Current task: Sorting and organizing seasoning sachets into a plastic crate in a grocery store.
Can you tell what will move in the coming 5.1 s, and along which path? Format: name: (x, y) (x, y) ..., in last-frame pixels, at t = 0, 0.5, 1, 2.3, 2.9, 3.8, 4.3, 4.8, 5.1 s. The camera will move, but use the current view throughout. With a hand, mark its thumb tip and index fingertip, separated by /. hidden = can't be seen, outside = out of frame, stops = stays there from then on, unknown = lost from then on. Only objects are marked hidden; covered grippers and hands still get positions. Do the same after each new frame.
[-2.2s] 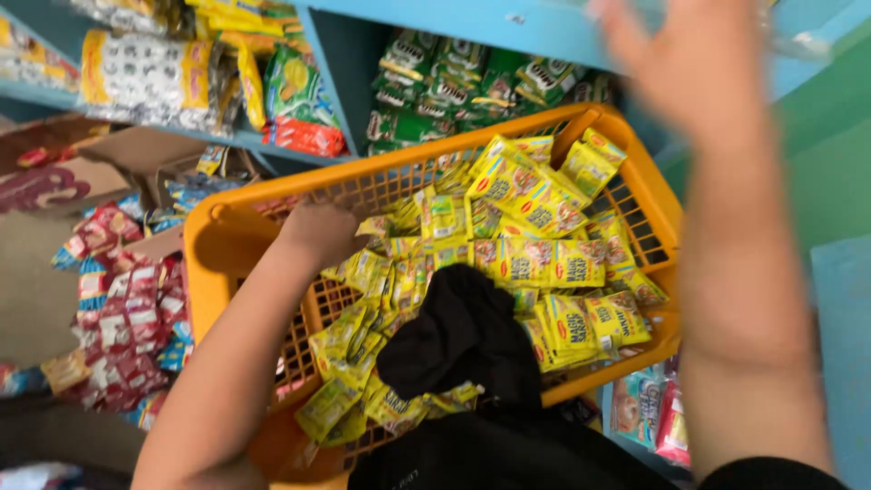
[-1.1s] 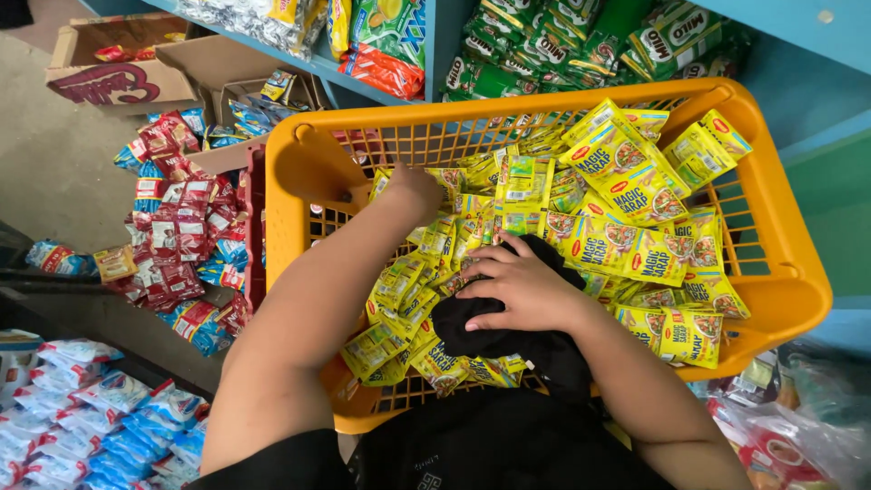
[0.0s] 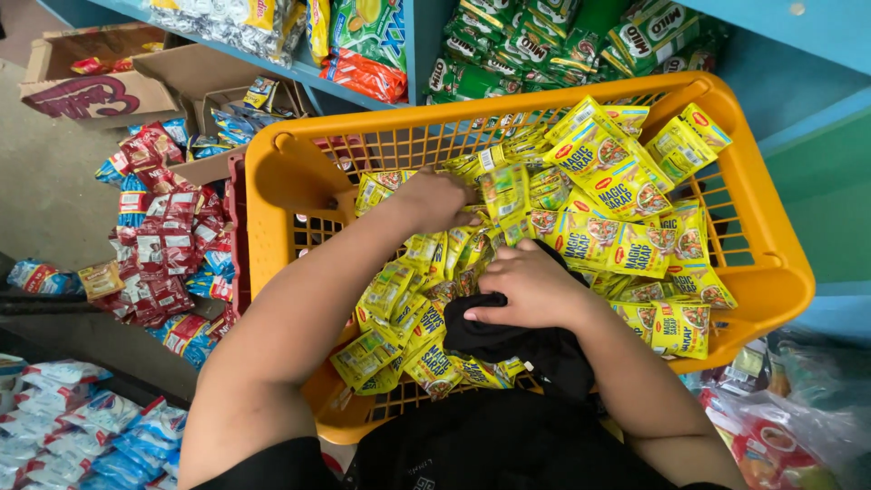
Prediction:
black cloth: (524, 338) (527, 344) (516, 338) (516, 338) (519, 343) (483, 188) (476, 187) (463, 176) (453, 198)
strip of yellow Magic Sarap sachets: (442, 204) (449, 178) (373, 180) (522, 222) (434, 159) (424, 127) (400, 142) (410, 145) (398, 141)
left hand: (476, 219)/(464, 204) (407, 151)/(410, 151) (337, 167)/(342, 143) (508, 203)/(504, 190) (415, 87)/(470, 99) (425, 128)/(445, 86) (364, 106)/(408, 52) (414, 126)/(425, 71) (400, 84)/(437, 71)
right hand: (470, 319)/(492, 300) (475, 319)/(501, 304) (475, 270)/(465, 238) (509, 245)/(495, 259) (490, 368)/(470, 308) (395, 194)/(429, 167) (405, 180)/(432, 158) (436, 147)/(472, 80) (417, 179)/(433, 115)

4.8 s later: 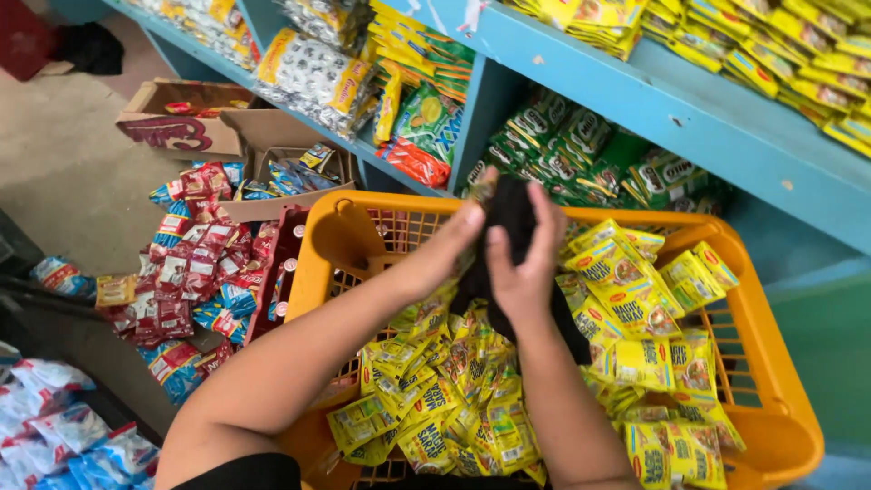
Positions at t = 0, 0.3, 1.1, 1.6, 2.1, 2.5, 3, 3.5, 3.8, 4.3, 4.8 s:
black cloth: (514, 259) (501, 275) (509, 263) (524, 265) (524, 267) (524, 271) (520, 276) (513, 280) (495, 284) (525, 273) (521, 274)
strip of yellow Magic Sarap sachets: (474, 225) (465, 219) (459, 246) (462, 252) (459, 219) (452, 214) (459, 217) (458, 212) (463, 210) (523, 187) (488, 221)
left hand: (484, 211)/(497, 171) (482, 178)/(505, 172) (480, 183)/(518, 185) (481, 193)/(511, 172) (439, 172)/(472, 145) (409, 163)/(464, 141) (425, 162)/(464, 133) (429, 171)/(462, 128) (441, 185)/(456, 135) (500, 247)/(510, 211) (493, 215)/(508, 204)
right hand: (492, 230)/(534, 185) (468, 252)/(496, 204) (471, 245)/(498, 200) (472, 242)/(499, 197) (467, 244)/(493, 196) (458, 249)/(477, 202) (467, 247)/(483, 202) (471, 248)/(495, 193) (486, 250)/(504, 189) (541, 226)/(574, 188) (520, 222)/(542, 195)

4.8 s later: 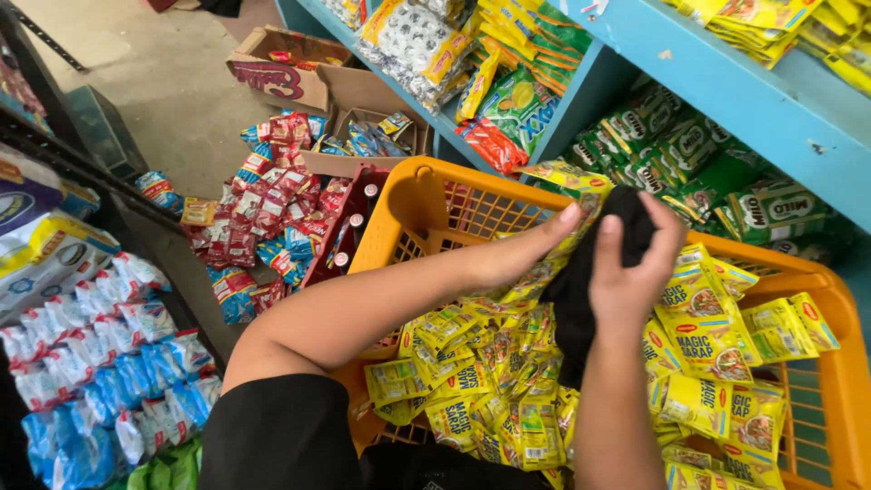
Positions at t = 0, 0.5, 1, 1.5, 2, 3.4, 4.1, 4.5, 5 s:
black cloth: (596, 272) (593, 274) (577, 279) (588, 291) (581, 285) (578, 286) (591, 280) stops
strip of yellow Magic Sarap sachets: (572, 211) (574, 212) (551, 187) (544, 178) (542, 177) (559, 184) (553, 215) (554, 188) (561, 179)
left hand: (582, 204)/(595, 198) (599, 188)/(609, 196) (537, 150)/(586, 171) (507, 130)/(570, 147) (497, 126)/(572, 137) (553, 149)/(566, 165) (583, 168)/(592, 182) (527, 126)/(552, 145) (527, 134)/(549, 142)
right hand: (607, 218)/(639, 195) (596, 221)/(640, 197) (510, 239)/(546, 205) (491, 247)/(515, 212) (525, 241)/(546, 205) (518, 245)/(548, 215) (574, 230)/(605, 205) (558, 230)/(583, 204) (538, 239)/(564, 212)

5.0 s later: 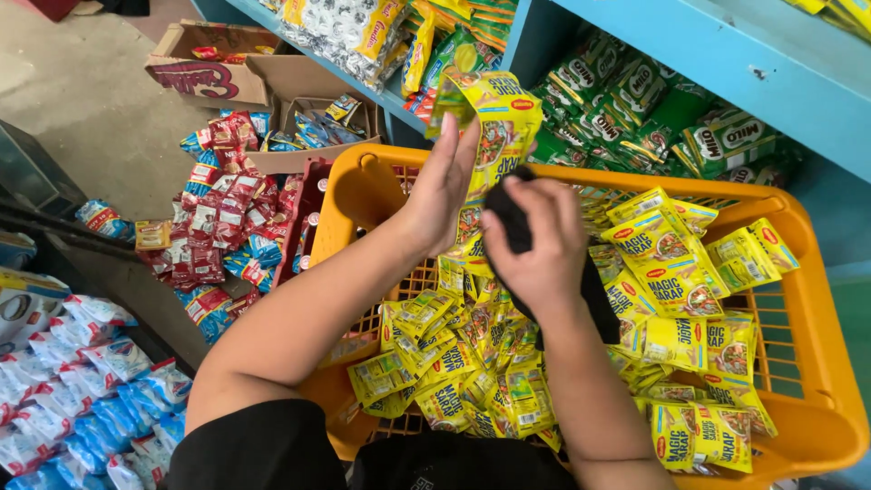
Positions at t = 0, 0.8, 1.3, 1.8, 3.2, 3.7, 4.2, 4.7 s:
black cloth: (542, 252) (544, 244) (540, 265) (535, 269) (552, 253) (550, 252) (571, 256) (561, 275)
strip of yellow Magic Sarap sachets: (495, 150) (492, 174) (473, 143) (501, 161) (511, 150) (499, 142) (499, 160) (525, 177)
left hand: (446, 110)/(480, 112) (491, 146)/(524, 157) (399, 95)/(492, 81) (460, 99)/(535, 109) (498, 160)/(519, 146) (489, 130)/(510, 132) (475, 141)/(509, 120) (515, 201)/(536, 180)
right hand: (485, 215)/(505, 183) (503, 201)/(526, 173) (442, 236)/(458, 202) (509, 222)/(532, 164) (467, 218)/(471, 198) (489, 209)/(496, 188) (598, 207)/(598, 155) (565, 257)/(567, 189)

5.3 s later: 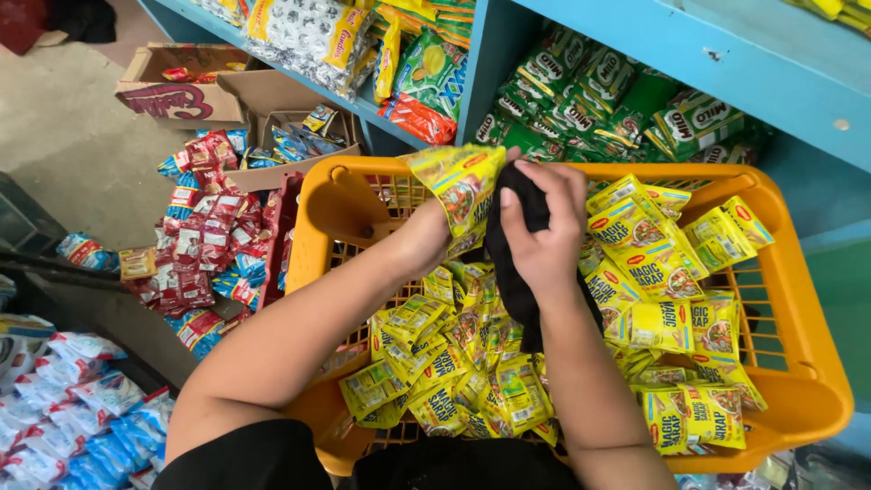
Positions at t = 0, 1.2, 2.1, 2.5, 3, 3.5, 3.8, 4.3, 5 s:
black cloth: (528, 252) (516, 259) (515, 263) (508, 257) (528, 247) (515, 250) (524, 251) (517, 254) (516, 254)
strip of yellow Magic Sarap sachets: (463, 188) (455, 170) (446, 161) (447, 161) (480, 172) (462, 155) (468, 180) (449, 167) (458, 168)
left hand: (483, 184)/(514, 156) (471, 167)/(502, 147) (444, 145)/(482, 126) (445, 158)/(469, 148) (470, 171)/(486, 167) (436, 166)/(469, 174) (449, 161)/(498, 178) (426, 155)/(474, 168) (443, 164)/(467, 159)
right hand: (507, 191)/(518, 165) (456, 224)/(467, 191) (458, 222)/(465, 187) (470, 212)/(489, 155) (516, 186)/(531, 146) (439, 229)/(455, 198) (500, 186)/(519, 168) (463, 209)/(476, 185) (484, 202)/(498, 179)

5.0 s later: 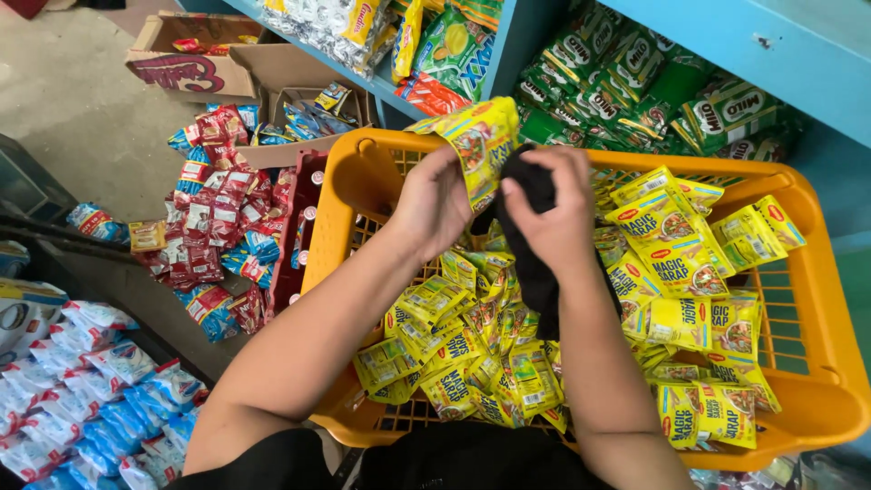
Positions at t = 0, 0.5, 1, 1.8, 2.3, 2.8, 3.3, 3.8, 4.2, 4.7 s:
black cloth: (536, 238) (532, 243) (536, 243) (548, 232) (552, 236) (553, 236) (552, 246) (553, 252) (539, 246) (543, 243)
strip of yellow Magic Sarap sachets: (482, 144) (482, 133) (474, 125) (473, 133) (477, 140) (487, 148) (458, 130) (451, 128) (452, 138) (471, 143)
left hand: (467, 140)/(491, 136) (474, 200)/(497, 123) (480, 204)/(495, 185) (482, 142)/(511, 154) (483, 159)/(502, 162) (492, 174)/(513, 157) (456, 143)/(487, 110) (438, 136)/(480, 102) (439, 131)/(488, 100) (448, 132)/(483, 133)
right hand: (506, 182)/(523, 158) (488, 199)/(508, 172) (476, 201)/(497, 172) (454, 215)/(467, 186) (468, 209)/(484, 180) (506, 183)/(535, 154) (455, 209)/(470, 180) (439, 222)/(450, 192) (469, 194)/(501, 140) (500, 192)/(543, 122)

